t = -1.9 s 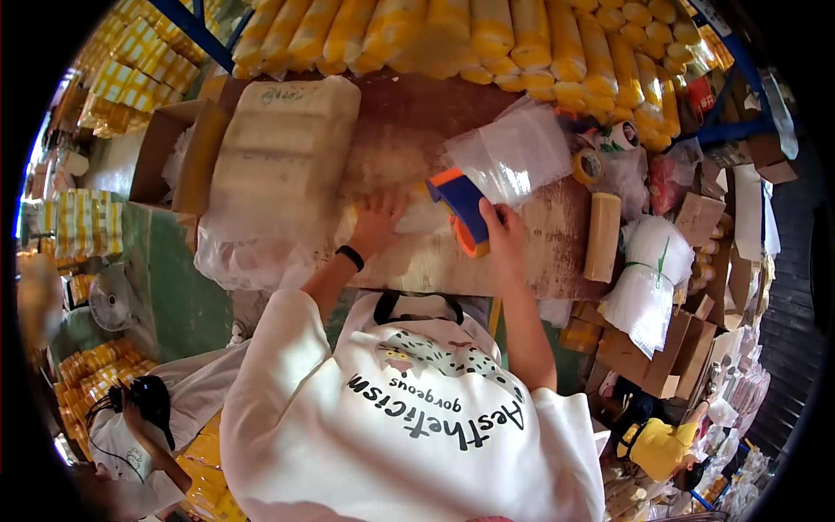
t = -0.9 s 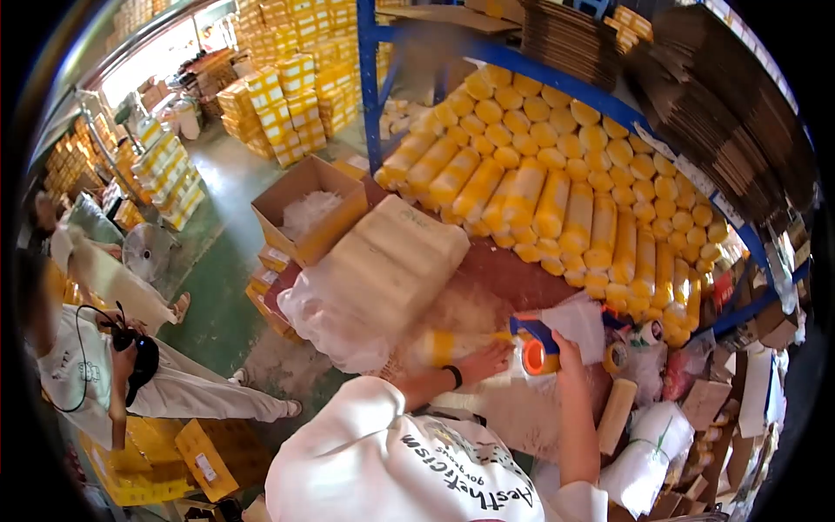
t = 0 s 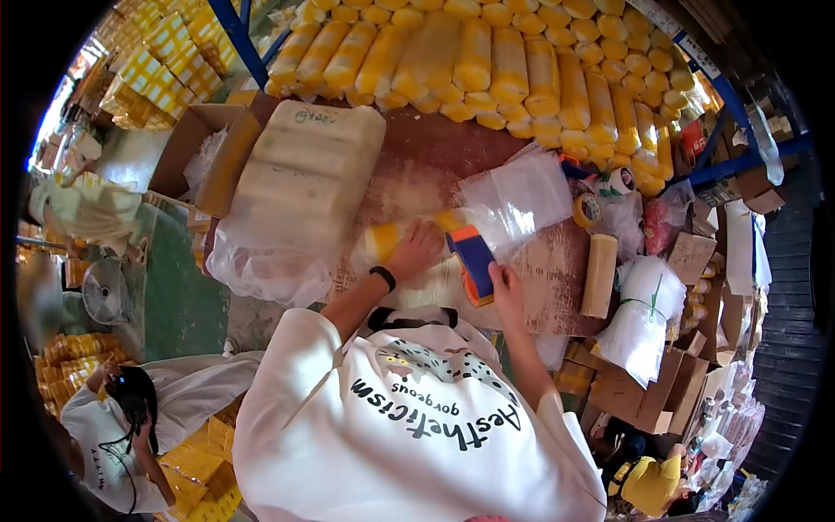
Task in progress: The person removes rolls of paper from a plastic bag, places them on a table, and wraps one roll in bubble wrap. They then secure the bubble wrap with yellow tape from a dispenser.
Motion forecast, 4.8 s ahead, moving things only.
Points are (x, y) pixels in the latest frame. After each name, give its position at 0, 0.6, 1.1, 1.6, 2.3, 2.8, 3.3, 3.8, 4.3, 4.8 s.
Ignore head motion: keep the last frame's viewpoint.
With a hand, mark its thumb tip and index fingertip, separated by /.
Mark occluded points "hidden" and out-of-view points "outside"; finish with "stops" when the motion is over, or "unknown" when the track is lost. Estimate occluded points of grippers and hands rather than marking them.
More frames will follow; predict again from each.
blue and orange tape dispenser: (474, 262) (454, 271) (447, 210) (450, 246) (440, 215) (443, 239) (445, 241) (469, 291) (462, 265) (461, 289)
bubble-wrapped paper roll: (415, 236) (415, 230) (404, 208) (414, 198) (405, 207) (410, 201) (410, 209) (419, 257) (418, 253) (412, 251)
left hand: (433, 252)/(441, 236) (411, 250)/(424, 215) (417, 226)/(419, 181) (408, 219)/(414, 185) (408, 229)/(400, 187) (405, 226)/(398, 187) (405, 229)/(405, 193) (418, 271)/(412, 233) (421, 270)/(416, 234) (437, 265)/(429, 229)
right hand: (492, 265)/(490, 274) (455, 275)/(454, 283) (447, 204)/(454, 222) (453, 245)/(457, 262) (442, 212)/(451, 231) (443, 230)/(448, 247) (451, 217)/(460, 223) (469, 271)/(483, 281) (463, 240)/(471, 240) (462, 281)/(476, 296)

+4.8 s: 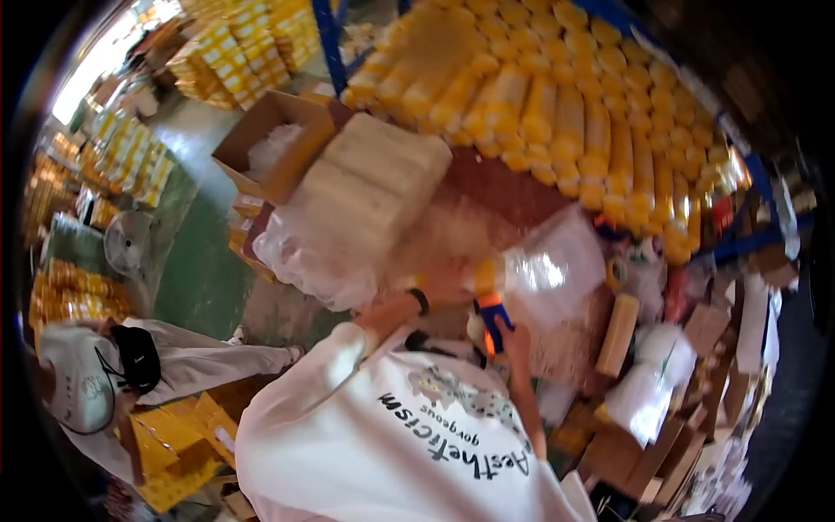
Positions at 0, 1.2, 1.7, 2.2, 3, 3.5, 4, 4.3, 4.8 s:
blue and orange tape dispenser: (493, 324) (493, 325) (490, 330) (552, 341) (574, 319) (561, 318) (575, 323) (546, 274) (529, 273)
bubble-wrapped paper roll: (457, 279) (459, 280) (459, 279) (463, 274) (503, 293) (475, 284) (463, 271) (467, 275) (488, 283)
left hand: (478, 296)/(476, 262) (483, 299)/(489, 261) (485, 297)/(489, 257) (501, 292)/(513, 252) (508, 308)/(521, 287) (477, 277)/(486, 261) (470, 268)/(452, 245) (462, 267)/(450, 256) (499, 297)/(491, 270)
right hand: (496, 316)/(505, 333) (499, 315)/(506, 332) (498, 323)/(503, 337) (555, 345)/(553, 355) (572, 326)/(577, 331) (546, 323)/(556, 327) (556, 328)/(560, 329) (524, 294)/(528, 291) (500, 295)/(514, 291)

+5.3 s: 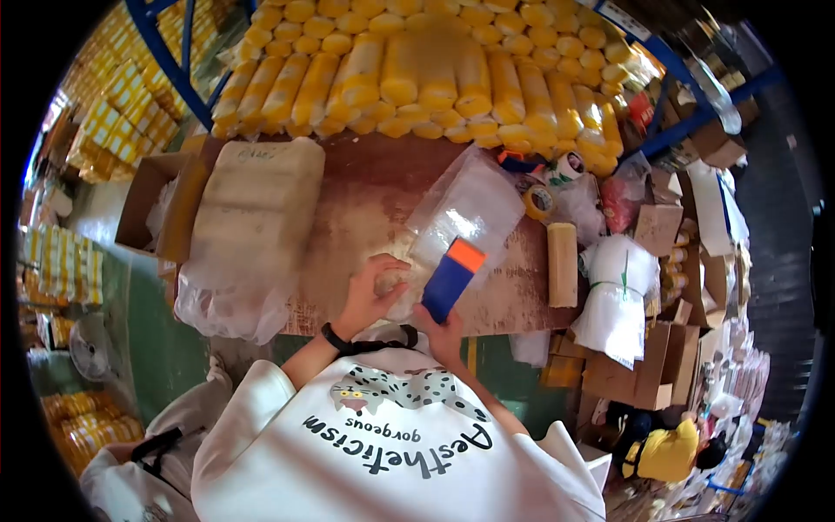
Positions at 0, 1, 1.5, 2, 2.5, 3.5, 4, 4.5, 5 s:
blue and orange tape dispenser: (451, 278) (474, 265) (489, 270) (496, 266) (456, 268) (432, 348) (429, 357) (434, 340) (458, 321)
bubble-wrapped paper roll: (395, 281) (408, 278) (409, 268) (406, 268) stops
strip of yellow tape: hidden hidden hidden hidden hidden hidden (359, 316) (447, 332) (451, 347)
left hand: (403, 285)/(403, 270) (407, 298)/(412, 281) (412, 272)/(403, 255) (405, 278)/(403, 258) (406, 278)/(414, 241) (400, 336)/(401, 332) (314, 300)/(305, 294) (429, 351)/(434, 349) (443, 386)/(448, 388)
right hand: (416, 307)/(423, 304) (446, 295)/(456, 289) (465, 298)/(475, 290) (461, 287)/(473, 273) (462, 294)/(465, 269) (421, 375)/(435, 351) (429, 392)/(446, 369) (442, 354)/(448, 353) (473, 326)/(471, 338)

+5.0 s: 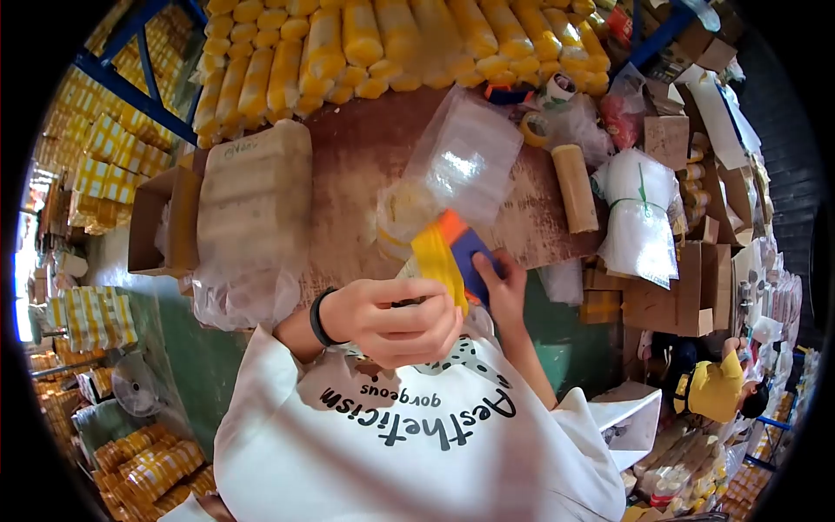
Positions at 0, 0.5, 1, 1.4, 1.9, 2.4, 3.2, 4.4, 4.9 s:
blue and orange tape dispenser: (465, 253) (488, 260) (487, 209) (471, 188) (513, 214) (512, 215) stops
strip of yellow tape: (440, 266) (419, 178) (498, 219) (549, 282) (435, 157) (415, 205) (523, 136) (469, 192) (430, 225)
left hand: (439, 314)/(445, 315) (378, 129)/(379, 121) (516, 296)/(525, 293) (563, 349)/(574, 343) (434, 132)/(437, 108) (414, 186)/(428, 163) (379, 208)/(350, 135) (414, 212)/(406, 170) (411, 210)/(399, 173)
right hand: (479, 254)/(481, 268) (501, 272)/(517, 276) (523, 209)/(516, 233) (500, 187)/(497, 202) (518, 207)/(532, 198) (447, 188)/(448, 183) (491, 200)/(539, 150) (466, 219)/(481, 187) (438, 253)/(437, 198)

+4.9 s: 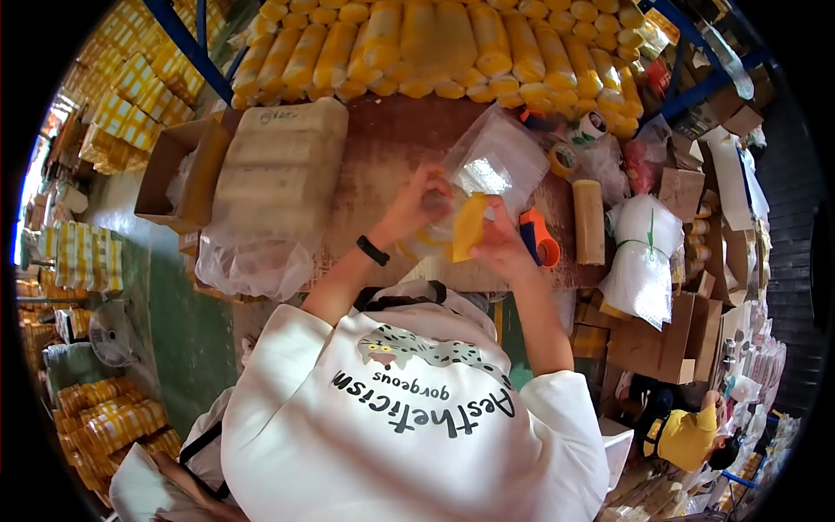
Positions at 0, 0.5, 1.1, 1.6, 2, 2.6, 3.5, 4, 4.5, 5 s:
bubble-wrapped paper roll: (432, 226) (431, 223) (435, 220) (434, 227) (436, 227) (437, 222) (436, 221) (436, 213) (444, 218) (450, 209)
strip of yellow tape: (468, 226) (460, 207) (456, 207) (460, 214) (460, 216) (454, 216) (445, 219) (451, 207) (452, 205) (455, 201)
left hand: (446, 210)/(444, 172) (444, 212)/(443, 169) (456, 229)/(439, 176) (452, 236)/(439, 186) (453, 238)/(440, 188) (455, 238)/(436, 184) (443, 236)/(426, 200) (417, 196)/(428, 188) (437, 224)/(435, 199) (455, 217)/(448, 169)
right hand: (471, 253)/(479, 203) (462, 215)/(481, 180) (460, 198)/(472, 172) (523, 127)/(518, 126) (467, 171)/(469, 188) (451, 178)/(453, 179) (449, 208)/(448, 179) (445, 209)/(450, 186) (453, 228)/(455, 222) (459, 227)/(471, 231)

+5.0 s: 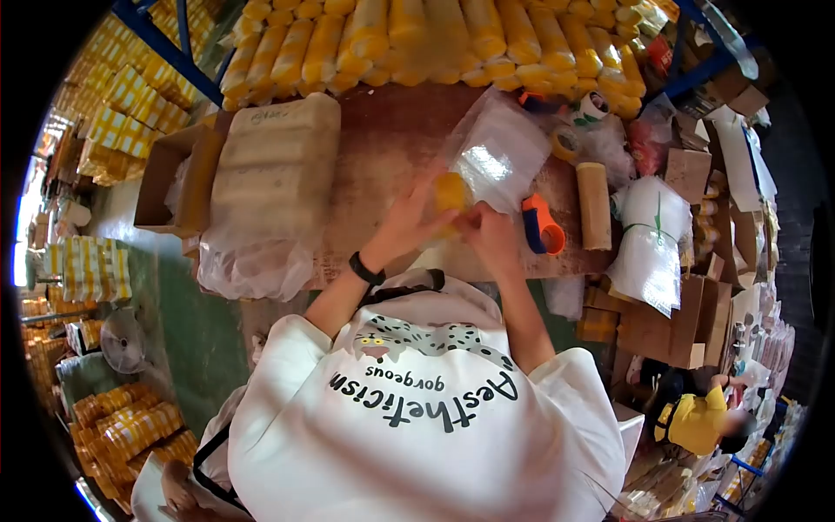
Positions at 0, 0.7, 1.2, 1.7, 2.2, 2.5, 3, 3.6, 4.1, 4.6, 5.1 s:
blue and orange tape dispenser: (541, 224) (540, 209) (530, 225) (594, 214) (584, 249) (586, 250) (564, 235) (583, 252) (591, 259) (592, 259) (589, 222)
bubble-wrapped paper roll: (446, 202) (448, 200) (441, 212) (475, 195) (474, 183) (448, 213) (422, 252) stops
stack of clear bubble wrap sheets: (496, 150) (496, 150) (496, 150) (496, 150) (496, 150) (496, 150) (496, 150) (516, 136) (530, 120) (522, 157) (534, 142)
left hand: (451, 210)/(440, 161) (445, 215)/(439, 165) (465, 186)/(490, 161) (479, 210)/(479, 171) (466, 212)/(463, 162) (428, 225)/(447, 186) (442, 231)/(467, 211) (511, 169)/(526, 161) (495, 95)/(503, 75) (479, 161)/(458, 149) (507, 106)/(502, 85)
right hand: (456, 219)/(469, 223) (540, 234)/(546, 230) (536, 254)/(543, 244) (581, 245)/(580, 240) (572, 276)/(570, 271) (572, 275)/(570, 272) (555, 260)/(551, 263) (572, 277)/(570, 273) (579, 281)/(576, 279) (585, 280)/(581, 278) (586, 250)/(586, 247)

